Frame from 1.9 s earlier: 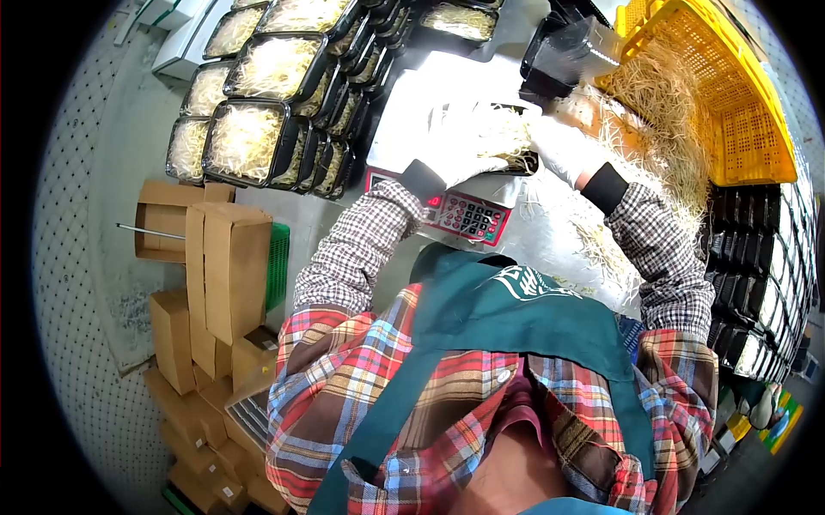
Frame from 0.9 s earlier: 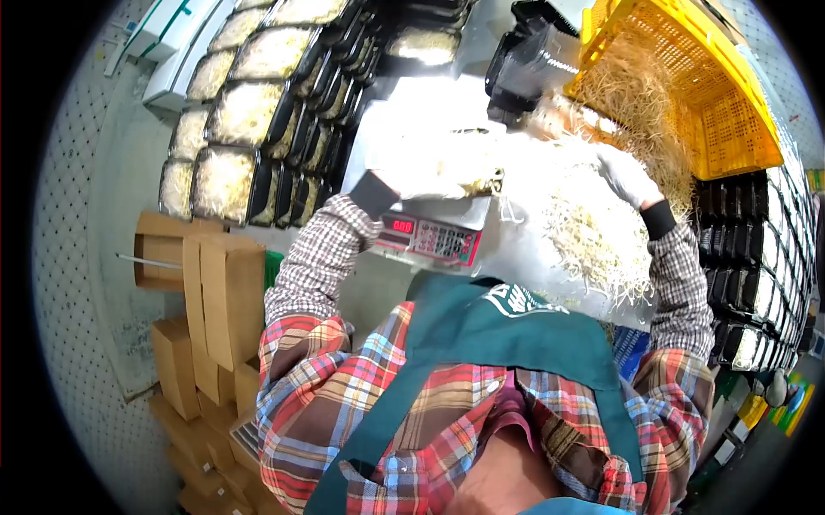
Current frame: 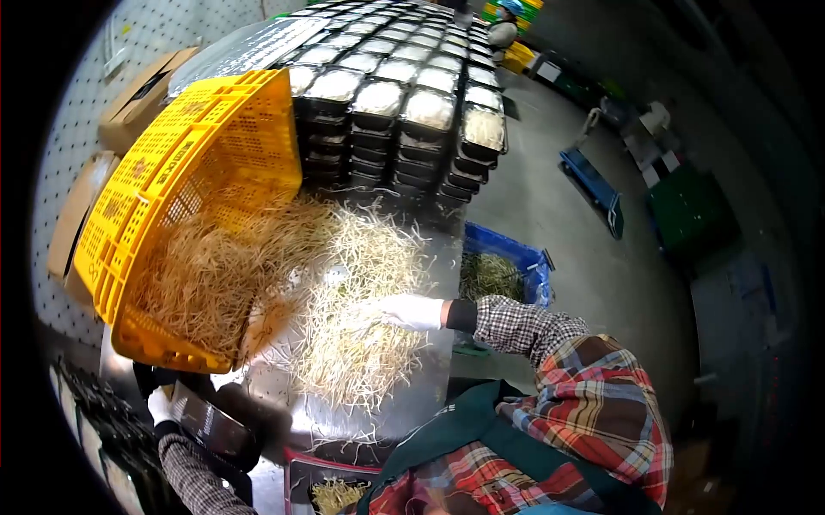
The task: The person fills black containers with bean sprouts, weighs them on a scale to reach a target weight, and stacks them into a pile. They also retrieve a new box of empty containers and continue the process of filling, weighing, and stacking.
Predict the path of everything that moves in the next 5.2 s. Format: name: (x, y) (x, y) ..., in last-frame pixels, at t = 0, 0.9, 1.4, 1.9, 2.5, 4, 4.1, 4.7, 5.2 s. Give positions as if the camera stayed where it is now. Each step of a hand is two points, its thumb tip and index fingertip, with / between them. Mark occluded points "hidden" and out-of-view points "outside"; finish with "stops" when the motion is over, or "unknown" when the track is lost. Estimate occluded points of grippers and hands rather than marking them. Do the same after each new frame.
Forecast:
black plastic container: (157, 380) (151, 448) (334, 336) (268, 363) stops
left hand: (172, 391)/(168, 391) (184, 473)/(166, 455) (357, 371)/(358, 371) (297, 377)/(293, 375) outside (372, 514)/outside (374, 513)/outside outside outside
right hand: (384, 320)/(360, 314) (404, 308)/(390, 297) (372, 308)/(355, 299) (340, 314)/(333, 314) (347, 491)/(295, 481) (351, 512)/outside (345, 497)/outside (352, 492)/(312, 509) (345, 481)/(333, 482)

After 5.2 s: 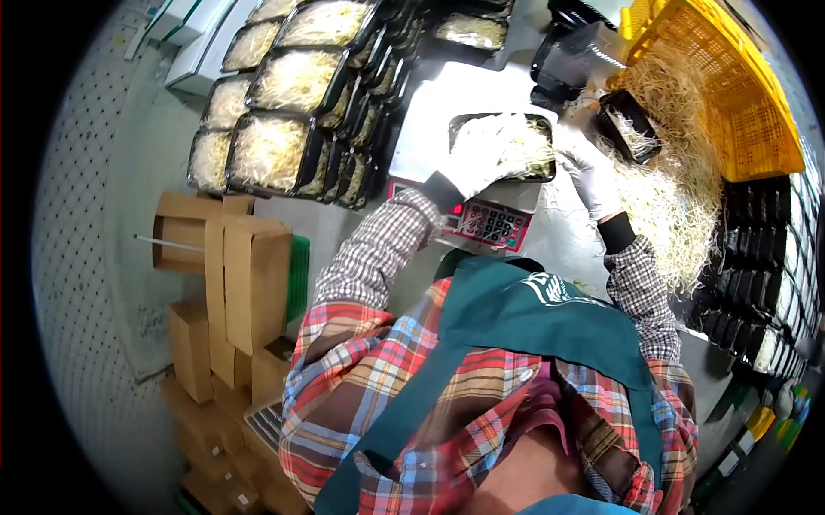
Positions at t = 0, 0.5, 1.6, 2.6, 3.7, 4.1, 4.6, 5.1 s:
clear plastic lid: hidden hidden hidden (598, 82) (512, 147) (518, 151) (511, 155) (506, 153)
left hand: (521, 161)/(518, 126) (476, 170)/(471, 106) (500, 138)/(501, 114) (403, 75)/(449, 79) (503, 148)/(496, 123) (499, 140)/(497, 103) (526, 147)/(530, 108) (534, 185)/(538, 165)
right hand: (560, 158)/(560, 145) (659, 123)/(656, 113) (602, 66)/(610, 63) (630, 109)/(620, 104) (537, 123)/(532, 115) (537, 150)/(550, 155) stops

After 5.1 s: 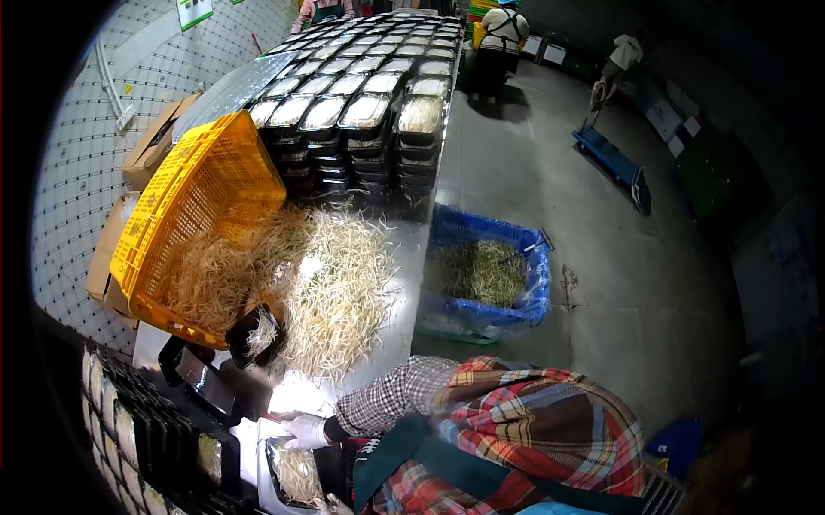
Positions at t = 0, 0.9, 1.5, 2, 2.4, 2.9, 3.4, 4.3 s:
black plastic container: (297, 473) (269, 479) (198, 456) stops
black plastic container: (255, 336) (255, 336) (255, 336) (251, 337) (239, 318) (274, 453) (285, 459) (285, 459)
clear plastic lid: (295, 471) (266, 479) (197, 454) stops
left hand: (312, 455)/(298, 447) (288, 493)/(284, 485) (201, 468)/(208, 465) (266, 354)/(258, 337) (256, 326)/(258, 320) (302, 457)/(290, 441) (294, 276)/(250, 262) (298, 337)/(286, 327)
right hand: (288, 448)/(291, 432) (265, 461)/(249, 458) (366, 359)/(357, 348) (355, 331)/(338, 316) (378, 267)/(368, 242) (273, 260)/(252, 225) (296, 259)/(255, 244) (304, 253)/(287, 256)

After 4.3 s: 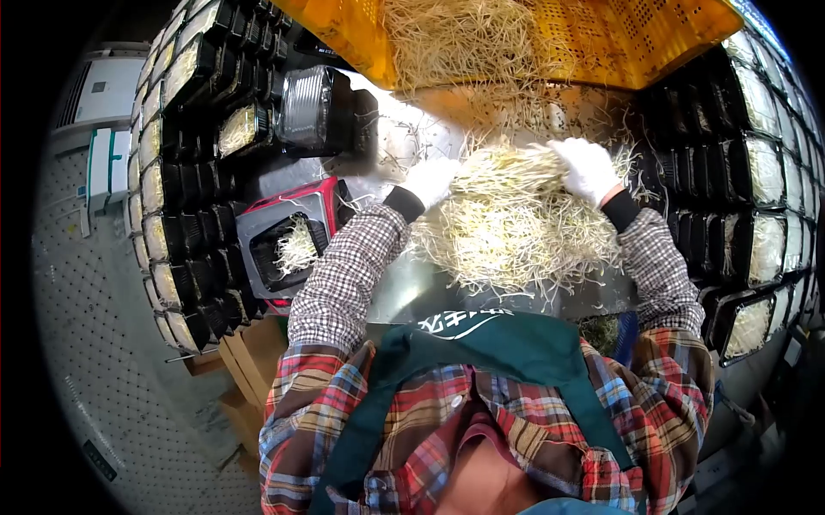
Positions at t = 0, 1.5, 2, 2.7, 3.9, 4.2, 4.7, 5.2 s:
bunch of bean sprouts: (508, 171) (456, 159) (456, 173) (459, 192) (434, 158) (415, 170) hidden hidden
left hand: (448, 189)/(455, 164) (445, 175)/(428, 124) (434, 196)/(438, 139) (440, 223)/(445, 180) (405, 229)/(388, 198) (415, 235)/(424, 222) (404, 231)/(407, 223) (406, 254)/(414, 244)
right hand: (567, 168)/(553, 141) (482, 179)/(470, 118) (487, 201)/(476, 139) (486, 219)/(471, 154) (473, 188)/(462, 140) (426, 188)/(424, 129) (419, 176)/(414, 156) (420, 184)/(414, 152)

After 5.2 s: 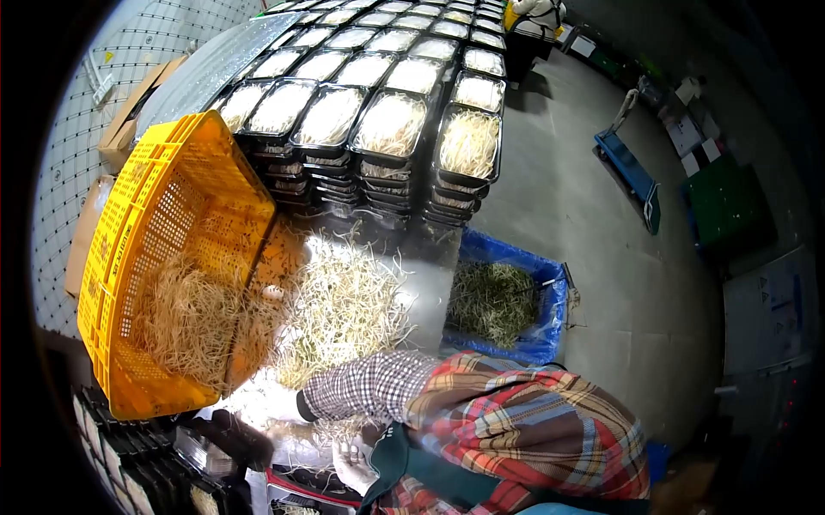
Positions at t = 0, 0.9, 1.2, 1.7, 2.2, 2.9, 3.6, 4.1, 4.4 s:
black plastic container: (297, 509) (297, 509) outside (299, 496) outside outside outside outside outside
bunch of bean sprouts: hidden (258, 417) (244, 427) outside outside outside outside outside outside
left hand: (335, 451)/(332, 442) outside outside outside outside outside outside outside outside
right hand: (285, 418)/(260, 410) (279, 411)/(246, 396) (272, 424)/(250, 408) outside outside outside (268, 490)/(263, 481) outside outside

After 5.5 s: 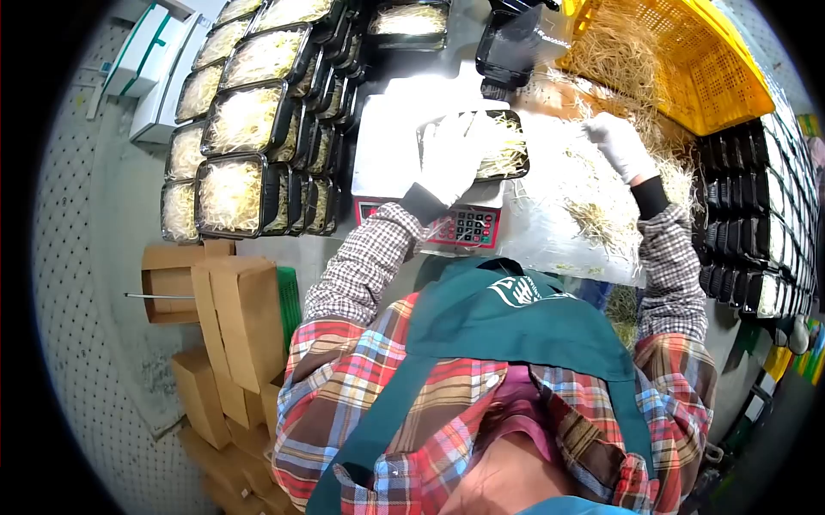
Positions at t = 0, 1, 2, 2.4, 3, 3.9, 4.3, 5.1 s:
black plastic container: (474, 145) (477, 151) (478, 147) (478, 147) (472, 145) (474, 160) (478, 159) (485, 166)
bunch of bean sprouts: (490, 145) hidden (478, 145) (481, 145) (481, 148) (480, 156) (479, 159) (481, 166)
left hand: (486, 150)/(485, 126) (471, 143)/(467, 125) (317, 168)/(307, 138) (436, 143)/(424, 113) (455, 134)/(450, 109) (484, 156)/(477, 125) (485, 160)/(484, 122) (517, 178)/(520, 144)
right hand: (591, 132)/(584, 126) (468, 142)/(471, 136) (590, 156)/(598, 146) (633, 136)/(631, 129) (491, 117)/(481, 107) (464, 148)/(468, 131) (471, 138)/(474, 124) (470, 142)/(472, 121)

